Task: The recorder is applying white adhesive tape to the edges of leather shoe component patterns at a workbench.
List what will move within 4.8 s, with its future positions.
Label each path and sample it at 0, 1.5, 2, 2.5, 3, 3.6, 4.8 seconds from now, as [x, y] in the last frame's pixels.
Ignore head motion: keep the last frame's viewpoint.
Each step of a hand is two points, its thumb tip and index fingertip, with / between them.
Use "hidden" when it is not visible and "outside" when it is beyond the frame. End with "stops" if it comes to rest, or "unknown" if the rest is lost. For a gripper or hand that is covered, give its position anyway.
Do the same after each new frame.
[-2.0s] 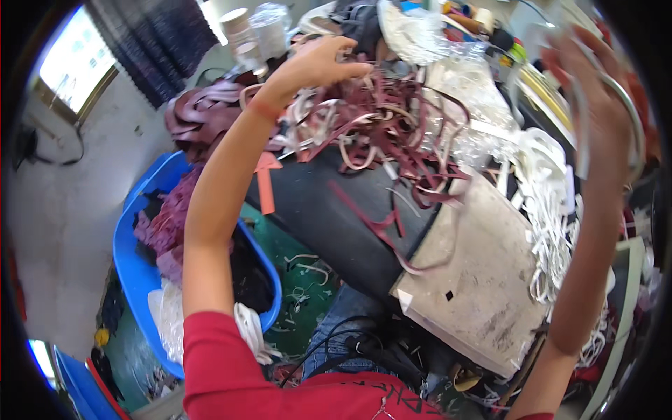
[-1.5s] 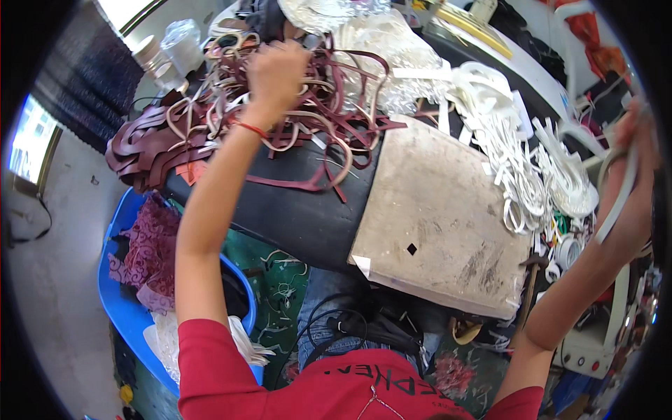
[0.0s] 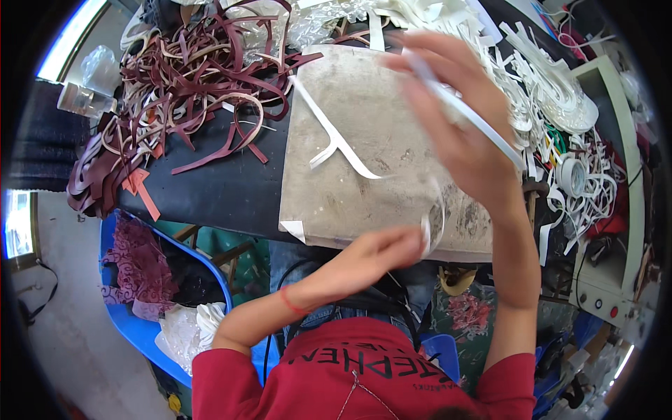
white adhesive tape strip: [475, 119] [393, 225] [474, 237] [465, 262] [502, 250] [481, 267] [461, 255]
white branched leather piece: [410, 178] [430, 209] [447, 216] [462, 218] [457, 224] [431, 229] [393, 224]
left hand: [404, 224]/[417, 219] [332, 242]/[328, 211] [349, 264]/[341, 209] [411, 274]/[398, 211] [425, 282]/[427, 227] [402, 276]/[415, 229] [396, 271]/[407, 228]
right hand: [394, 105]/[386, 60] [347, 198]/[336, 156] [433, 223]/[438, 211] [422, 226]/[425, 221] [462, 231]/[465, 221] [441, 240]/[450, 228] [423, 229]/[430, 212]

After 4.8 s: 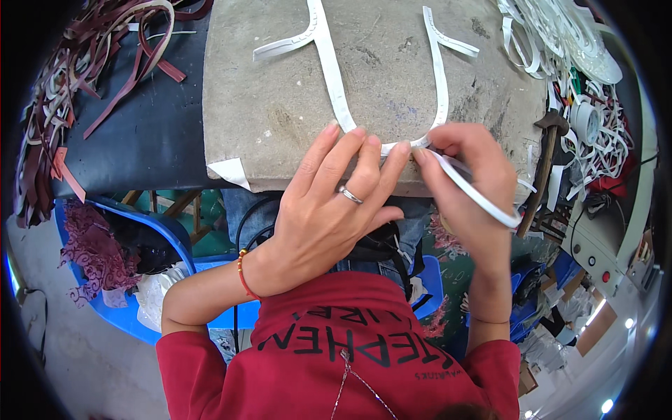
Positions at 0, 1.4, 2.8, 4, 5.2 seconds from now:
white adhesive tape strip: [481, 202] [447, 221] [562, 231] [548, 233] [458, 258]
white branched leather piece: [380, 149] [299, 107] [325, 159] [324, 154] [383, 184]
left hand: [385, 213]/[403, 156] [385, 212]/[396, 147] [445, 162]/[469, 132] [440, 154]/[478, 123] [304, 120]/[330, 70]
right hand: [425, 157]/[436, 134] [411, 148]/[415, 133] [541, 141]/[543, 112] [532, 167]/[535, 157] [372, 143]/[385, 121]

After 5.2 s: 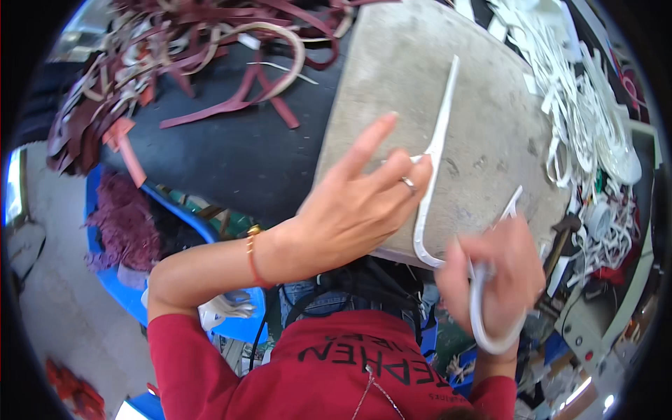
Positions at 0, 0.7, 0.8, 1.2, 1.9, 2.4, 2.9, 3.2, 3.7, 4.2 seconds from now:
white adhesive tape strip: [480, 328] [648, 195] [633, 192] [604, 199] [567, 192] outside outside outside hidden hidden
white branched leather piece: [428, 257] [624, 127] stops
bunch of white leather pieces: hidden [126, 77] [126, 77] [138, 45] [132, 21] [141, 47] [100, 65] [177, 22] [184, 2] hidden
tangled bunch of maroon leather straps: [194, 37] [194, 37] [194, 37] [194, 37] [194, 37] outside [199, 1] outside [184, 6] [137, 7]
left hand: [394, 199]/[425, 166] [108, 81]/[108, 76] [105, 77]/[107, 72] outside/[132, 5] unknown

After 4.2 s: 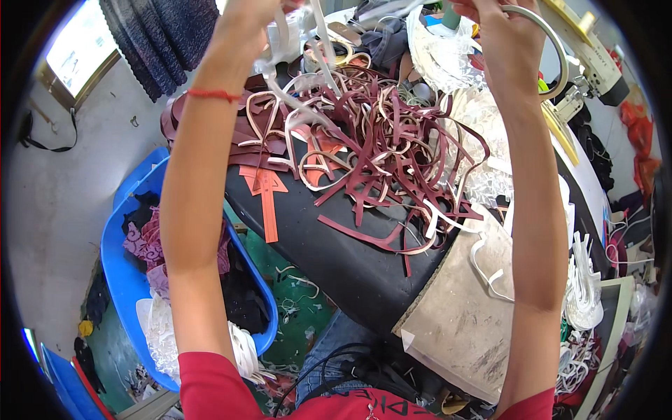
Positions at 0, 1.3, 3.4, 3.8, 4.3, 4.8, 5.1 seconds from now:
white adhesive tape strip: [554, 44] [389, 92] [649, 231] [573, 258] [546, 264] [521, 273] [451, 229]
bunch of white leather pieces: [299, 47] [472, 241] stops
tangled bunch of maroon leather straps: [388, 142] [364, 139] [383, 133] [370, 128] [365, 138] [366, 108] [354, 98]
left hand: outside [358, 173]/[353, 145] [327, 43]/[316, 45] outside [382, 181]/[396, 138] [342, 80]/[336, 61] [378, 166]/[387, 124]
right hand: outside [350, 105]/[352, 98] unknown

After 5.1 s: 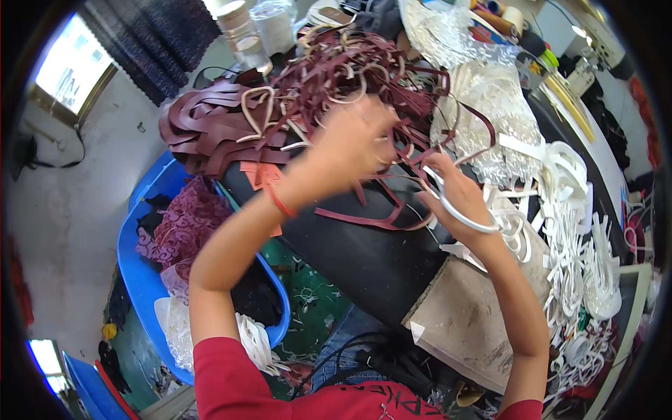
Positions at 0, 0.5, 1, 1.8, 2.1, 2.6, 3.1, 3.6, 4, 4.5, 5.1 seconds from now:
white adhesive tape strip: [462, 217] [567, 111] [517, 309] [588, 370] [574, 364] [607, 232] [538, 307] [520, 343] [547, 395] [480, 356] [506, 381]
white branched leather piece: hidden hidden [510, 240] [585, 290] [539, 328] [554, 173] [489, 350] [490, 328] [505, 359] stops
bunch of white leather pieces: [494, 226] [494, 226] [488, 224] [473, 222] stops
tangled bunch of maroon leather straps: [352, 84] [358, 94] [365, 100] stops
left hand: [382, 153]/[389, 108] [325, 23]/[313, 7] [486, 252]/[509, 239] [565, 270]/[568, 260] [526, 345]/[539, 326] [545, 190]/[542, 190] [487, 362]/[488, 355] [446, 341]/[460, 302] [437, 369]/[456, 345] [423, 344]/[435, 324] [428, 363]/[448, 328]
right hand: [428, 189]/[434, 162] [502, 75]/[509, 52] [508, 273]/[522, 261] [598, 332]/[620, 326] [549, 345]/[559, 326] [584, 187]/[595, 174] [519, 278]/[531, 254] [514, 307]/[537, 292] [557, 355]/[560, 347] [455, 325]/[470, 287] [485, 357]/[489, 354]

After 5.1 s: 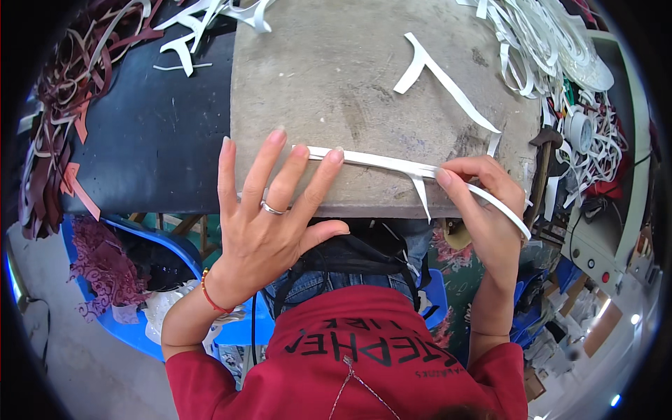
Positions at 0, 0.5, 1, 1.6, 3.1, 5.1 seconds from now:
white adhesive tape strip: [504, 210] [516, 214] [505, 233] [478, 233] [452, 265] [472, 220]
white branched leather piece: [478, 168] [470, 174] [471, 174] [417, 182] [377, 185] [353, 179]
left hand: [344, 229]/[335, 160] [433, 249]/[419, 171] [420, 228]/[434, 165] [373, 233]/[392, 187] [344, 217]/[376, 187] [374, 215]/[403, 179]
right hand: [445, 177]/[448, 170] [468, 190]/[482, 157] [470, 184]/[476, 180] [427, 195]/[435, 180] [408, 216]/[419, 209] [422, 175]/[430, 169]

